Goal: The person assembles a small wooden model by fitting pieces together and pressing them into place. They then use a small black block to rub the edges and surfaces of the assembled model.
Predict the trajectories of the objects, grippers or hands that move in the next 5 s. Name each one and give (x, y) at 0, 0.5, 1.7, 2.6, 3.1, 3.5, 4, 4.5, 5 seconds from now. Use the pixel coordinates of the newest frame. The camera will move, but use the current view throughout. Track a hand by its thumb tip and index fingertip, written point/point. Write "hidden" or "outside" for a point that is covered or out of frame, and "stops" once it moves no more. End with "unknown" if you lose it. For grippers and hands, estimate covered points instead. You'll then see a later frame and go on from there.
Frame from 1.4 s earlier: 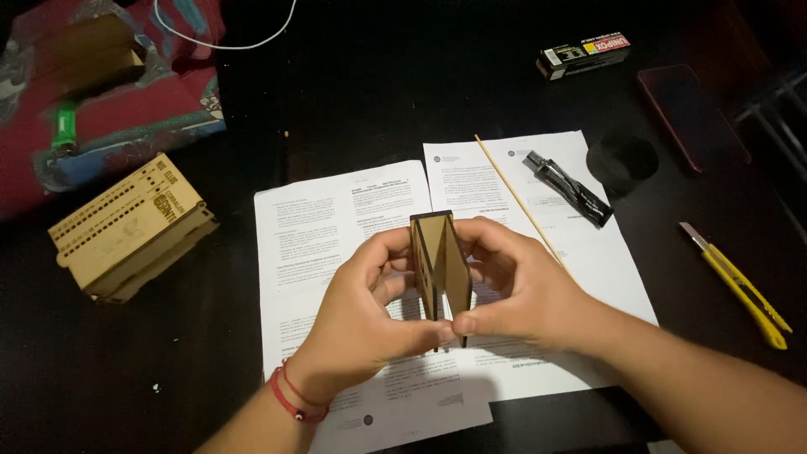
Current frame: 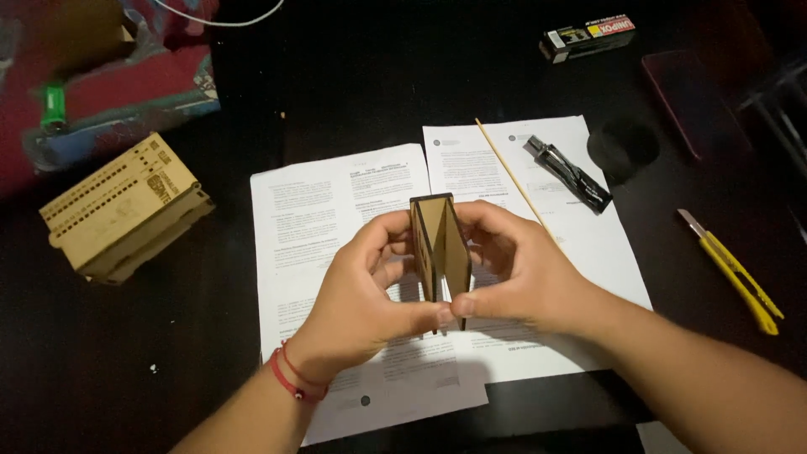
small wooden model with two parallel panels: (440, 250) (439, 249) (439, 248) (426, 163) (424, 164) (427, 156) (436, 165) (467, 214) (497, 276)
left hand: (459, 312)/(436, 219) (456, 311)/(434, 219) (449, 278)/(435, 226) (446, 160)/(431, 161) (445, 164)/(433, 161) (452, 191)/(429, 131) (452, 237)/(430, 119) (462, 266)/(456, 143) (500, 308)/(476, 184)
right hand: (455, 308)/(434, 219) (454, 307)/(434, 218) (455, 263)/(428, 220) (433, 145)/(433, 154) (420, 145)/(422, 157) (424, 179)/(420, 130) (445, 242)/(435, 127) (464, 279)/(470, 138) (485, 331)/(504, 188)

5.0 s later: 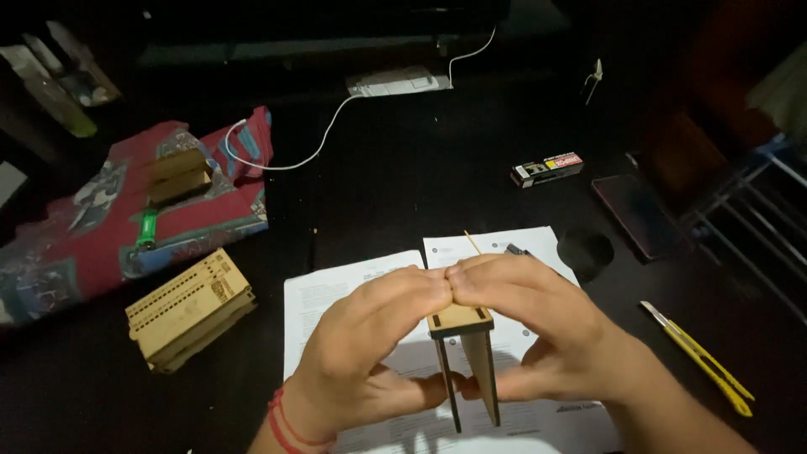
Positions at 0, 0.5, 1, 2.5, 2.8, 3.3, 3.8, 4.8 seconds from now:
small wooden model with two parallel panels: (464, 349) (459, 340) (458, 338) (457, 330) stops
left hand: (472, 375)/(442, 291) (460, 362)/(439, 285) (454, 354)/(438, 283) (459, 360)/(434, 277) stops
right hand: (463, 394)/(461, 292) (459, 374)/(457, 282) (456, 368)/(456, 278) (459, 367)/(453, 270) (458, 366)/(453, 271) (460, 365)/(453, 271) (460, 368)/(452, 269) (459, 374)/(450, 269)

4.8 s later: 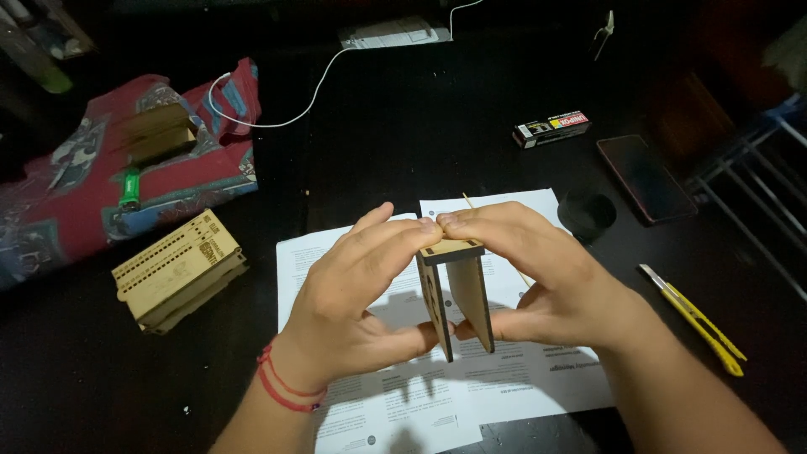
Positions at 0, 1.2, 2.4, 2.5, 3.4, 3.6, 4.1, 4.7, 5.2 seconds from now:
small wooden model with two parallel panels: (454, 289) (452, 283) (452, 283) (452, 283) (452, 283) (452, 283) (452, 284) (450, 279) (446, 267)
left hand: (458, 325)/(433, 233) (451, 320)/(434, 233) (444, 320)/(433, 232) (446, 318)/(435, 232) (448, 319)/(431, 232) (448, 320)/(431, 232) (446, 318)/(431, 231) (436, 315)/(432, 226) (429, 309)/(433, 221)
right hand: (457, 334)/(450, 226) (457, 329)/(448, 224) (455, 330)/(446, 225) (457, 329)/(448, 225) (458, 333)/(449, 224) (457, 332)/(447, 225) (455, 337)/(447, 225) (454, 333)/(444, 225) (450, 323)/(436, 217)

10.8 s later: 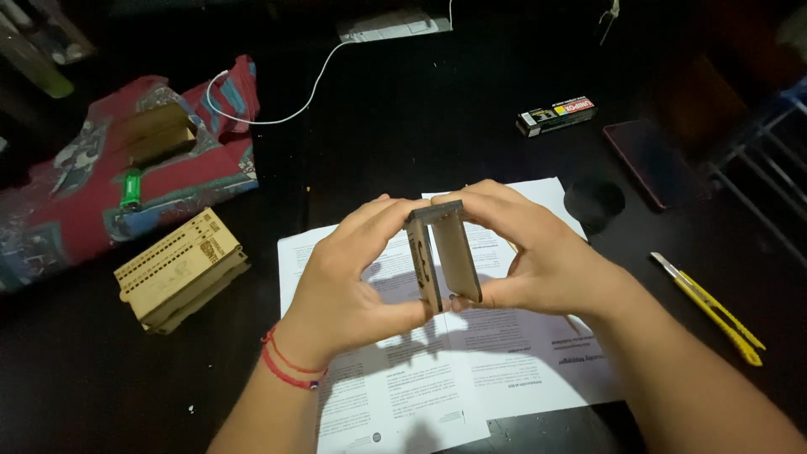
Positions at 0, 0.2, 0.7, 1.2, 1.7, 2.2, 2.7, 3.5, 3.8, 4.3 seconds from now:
left hand: (449, 302)/(433, 209) (439, 297)/(432, 208) (430, 301)/(426, 207) (435, 293)/(432, 207) (444, 297)/(430, 205) stops

